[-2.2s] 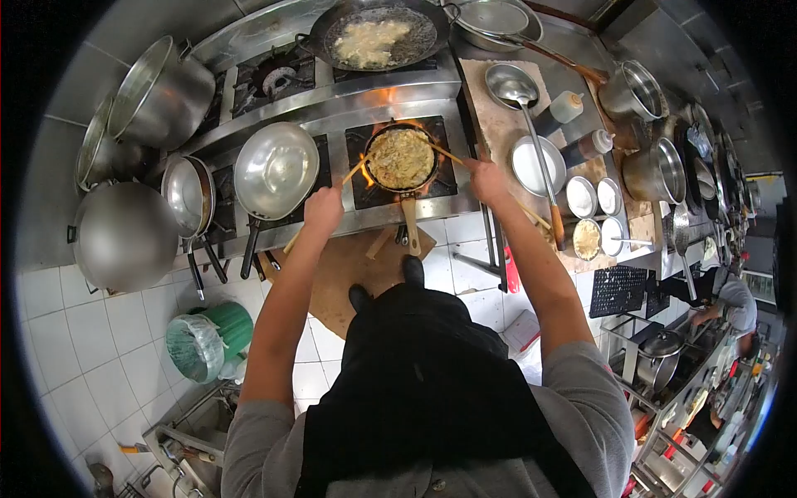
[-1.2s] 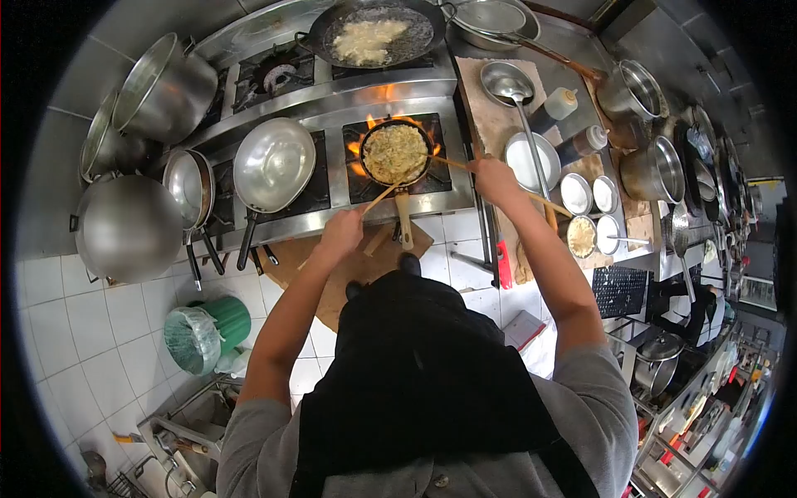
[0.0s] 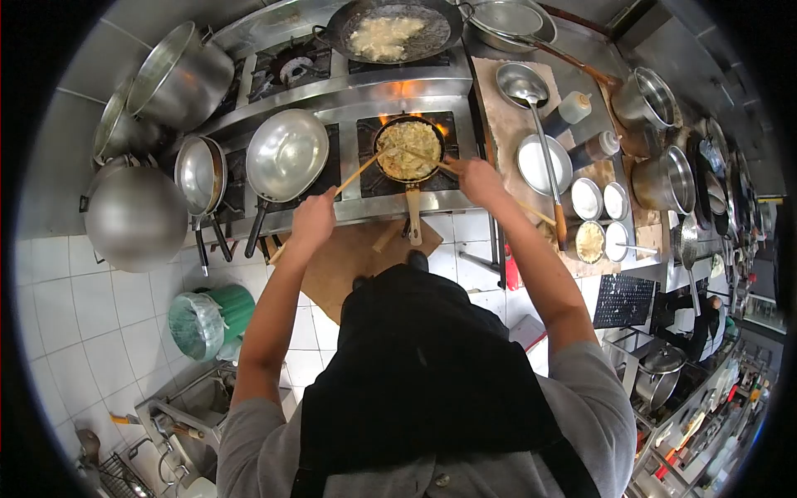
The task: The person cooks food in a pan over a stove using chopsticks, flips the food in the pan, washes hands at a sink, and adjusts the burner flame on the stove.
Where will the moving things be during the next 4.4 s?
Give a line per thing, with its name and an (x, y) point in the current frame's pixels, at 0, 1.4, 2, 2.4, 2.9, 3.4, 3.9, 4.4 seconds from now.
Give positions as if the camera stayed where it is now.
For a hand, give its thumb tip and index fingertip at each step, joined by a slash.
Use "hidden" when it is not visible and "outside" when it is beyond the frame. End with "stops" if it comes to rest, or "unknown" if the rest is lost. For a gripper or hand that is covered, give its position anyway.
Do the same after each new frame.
long wooden chopstick: (325, 202) (348, 193) (333, 200) (338, 196) (333, 214) (422, 117) (537, 247) (512, 226)
long wooden chopstick: (476, 182) (489, 202) (491, 199) (477, 183) (503, 203) (504, 224) stops
left hand: (328, 206)/(334, 192) (343, 198)/(347, 194) (332, 204)/(337, 189) (340, 199)/(342, 182) (322, 243)/(323, 236) (439, 145)/(445, 146) (368, 277)/(369, 276) (308, 341)/(308, 341)
right hand: (467, 179)/(455, 170) (478, 193)/(469, 185) (478, 187)/(471, 178) (464, 175)/(455, 164) (518, 223)/(513, 208) (492, 216)/(492, 194) (539, 277)/(542, 266) (400, 213)/(398, 219)

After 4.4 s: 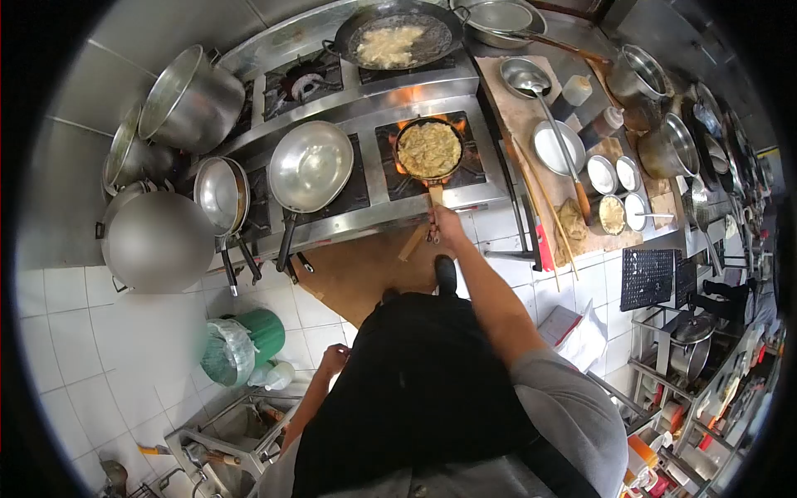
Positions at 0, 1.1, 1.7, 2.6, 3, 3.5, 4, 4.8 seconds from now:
small black frying pan with wooden handle: (430, 152) (447, 155) (445, 151) (429, 158) outside (447, 22) (415, 176) (424, 143)
round yellow omelette: (430, 148) (450, 150) (443, 150) (429, 156) outside (449, 47) (417, 181) (424, 137)
left hand: (349, 351)/(348, 351) (341, 351)/(343, 353) (344, 358)/(346, 361) (345, 348)/(343, 350) (345, 331)/(341, 333) (344, 330)/(344, 331) (330, 310)/(342, 315) (347, 334)/(352, 338)
right hand: (431, 210)/(428, 216) (453, 212)/(459, 222) (456, 207)/(461, 216) (445, 196)/(447, 205) outside/(508, 35) (500, 115)/(494, 142) (446, 226)/(445, 245) (444, 190)/(444, 203)

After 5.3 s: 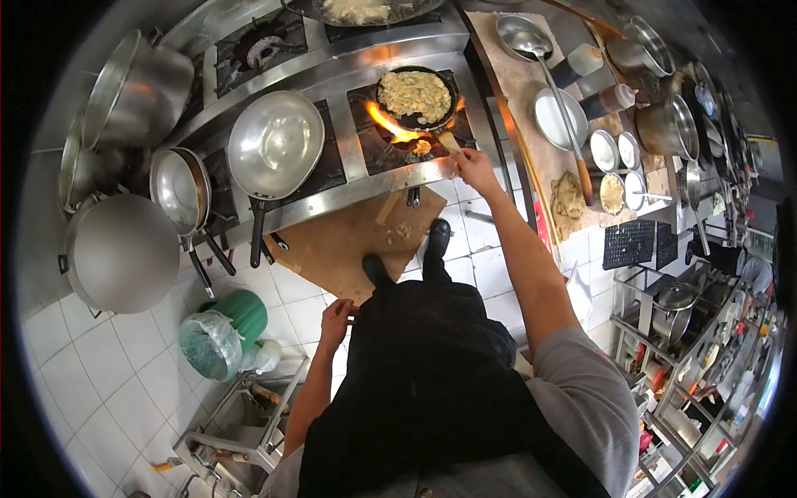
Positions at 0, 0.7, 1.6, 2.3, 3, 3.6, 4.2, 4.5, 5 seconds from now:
small black frying pan with wooden handle: (417, 101) (420, 123) (367, 145) (384, 155) (405, 117) stops
round yellow omelette: (415, 95) (421, 116) (371, 138) (387, 149) (409, 112) stops
long wooden chopstick: (530, 171) (530, 171) (530, 171) (530, 171) (536, 190) (530, 249) (384, 296) (383, 263) (393, 238)
left hand: (350, 302)/(355, 302) (416, 212)/(424, 214) (378, 212)/(383, 209) (380, 220)/(381, 223) (406, 175)/(406, 182) (352, 307)/(347, 310) (377, 283)/(385, 281) (386, 264)/(389, 262) (393, 238)/(389, 232)
right hand: (453, 154)/(454, 163) (454, 190)/(455, 194) (430, 151)/(416, 138) (464, 213)/(467, 200) (543, 202)/(547, 196) (519, 259)/(520, 255) (416, 279)/(414, 272) (417, 249)/(416, 237) (407, 240)/(399, 232)

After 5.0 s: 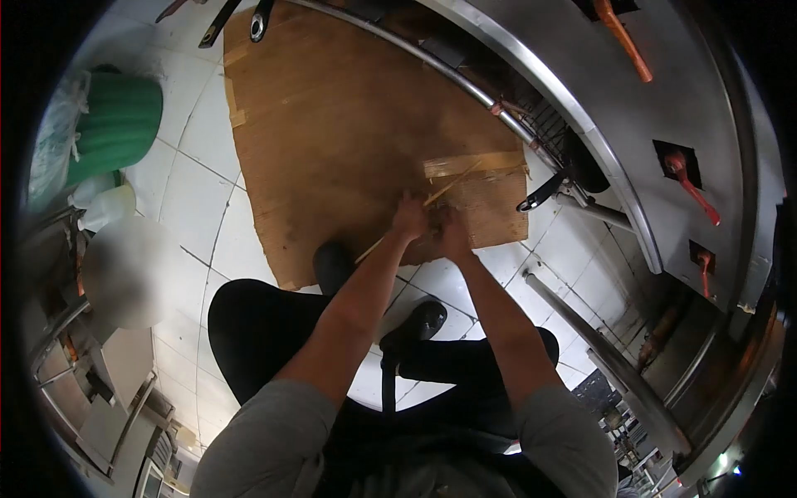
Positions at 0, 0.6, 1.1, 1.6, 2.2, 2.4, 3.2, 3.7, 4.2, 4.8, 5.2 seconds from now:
long wooden chopstick: (420, 209) (433, 204) (410, 430) hidden hidden hidden hidden hidden hidden hidden hidden
clump of omelette scraps: (435, 220) (439, 229) (522, 363) hidden hidden hidden hidden hidden hidden hidden hidden
left hand: (423, 210)/(427, 195) (432, 218)/(428, 215) (401, 386)/(405, 395) unknown
right hand: (436, 232)/(438, 211) (431, 217)/(429, 212) (538, 331)/(524, 333) unknown

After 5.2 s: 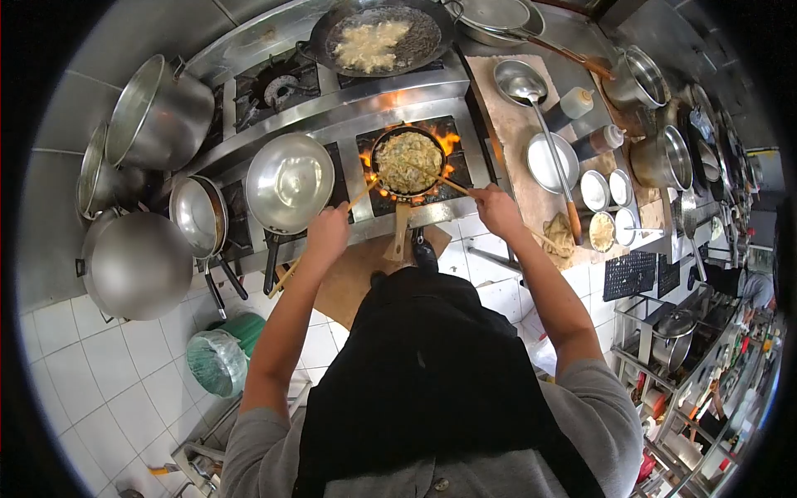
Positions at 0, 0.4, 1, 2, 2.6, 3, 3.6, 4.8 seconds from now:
long wooden chopstick: (324, 233) (324, 228) (336, 219) (343, 253) (318, 420) (307, 442) outside outside
long wooden chopstick: (496, 209) (485, 187) (473, 183) (471, 186) (454, 219) (272, 371) outside outside
left hand: (343, 215)/(344, 210) (341, 212)/(340, 207) (349, 201)/(348, 199) (345, 252)/(347, 245) (321, 425)/(322, 421) (316, 448)/(320, 446) outside outside
right hand: (480, 201)/(469, 195) (472, 181)/(465, 174) (464, 178)/(456, 171) (468, 186)/(464, 179) (451, 219)/(450, 206) (288, 375)/(281, 368) outside (241, 490)/(241, 486)

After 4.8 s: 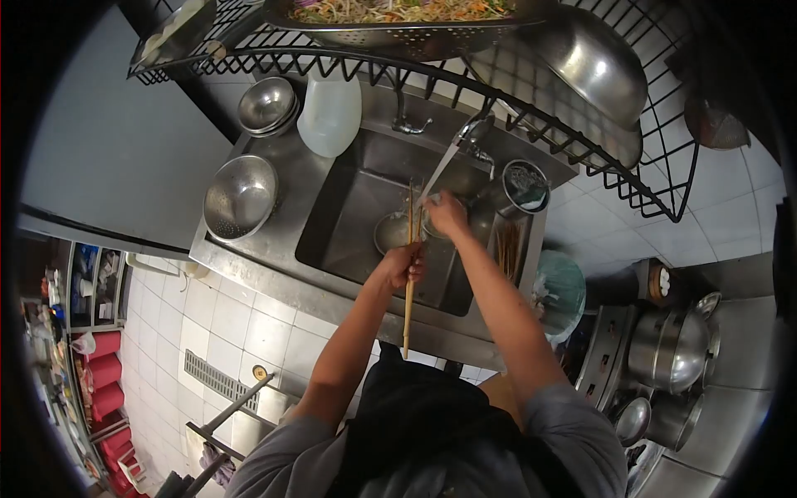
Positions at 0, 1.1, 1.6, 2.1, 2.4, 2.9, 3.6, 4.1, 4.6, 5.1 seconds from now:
long wooden chopstick: (408, 271) (345, 308) (353, 291) (538, 367) (516, 407) (534, 434) (517, 460) (497, 468) (511, 458) (508, 466)
long wooden chopstick: (412, 268) (352, 301) (359, 290) (538, 369) (514, 409) (531, 437) (513, 461) (495, 469) (511, 458) (508, 468)
left hand: (418, 238)/(417, 253) (353, 295)/(346, 316) (357, 301)/(346, 319) (528, 381)/(506, 384) (510, 409)/(501, 404) (527, 440)/(525, 432) (513, 464)/(510, 458) (496, 469)/(496, 465) (505, 460)/(504, 456) (506, 467)/(505, 462)
right hand: (426, 196)/(431, 200) (481, 178)/(481, 177) (486, 170)/(491, 173) (516, 396)/(521, 394) (439, 494)/(438, 493) (411, 494)/(406, 490) outside (447, 483)/(447, 484) (452, 476)/(453, 476) (458, 492)/(459, 491)

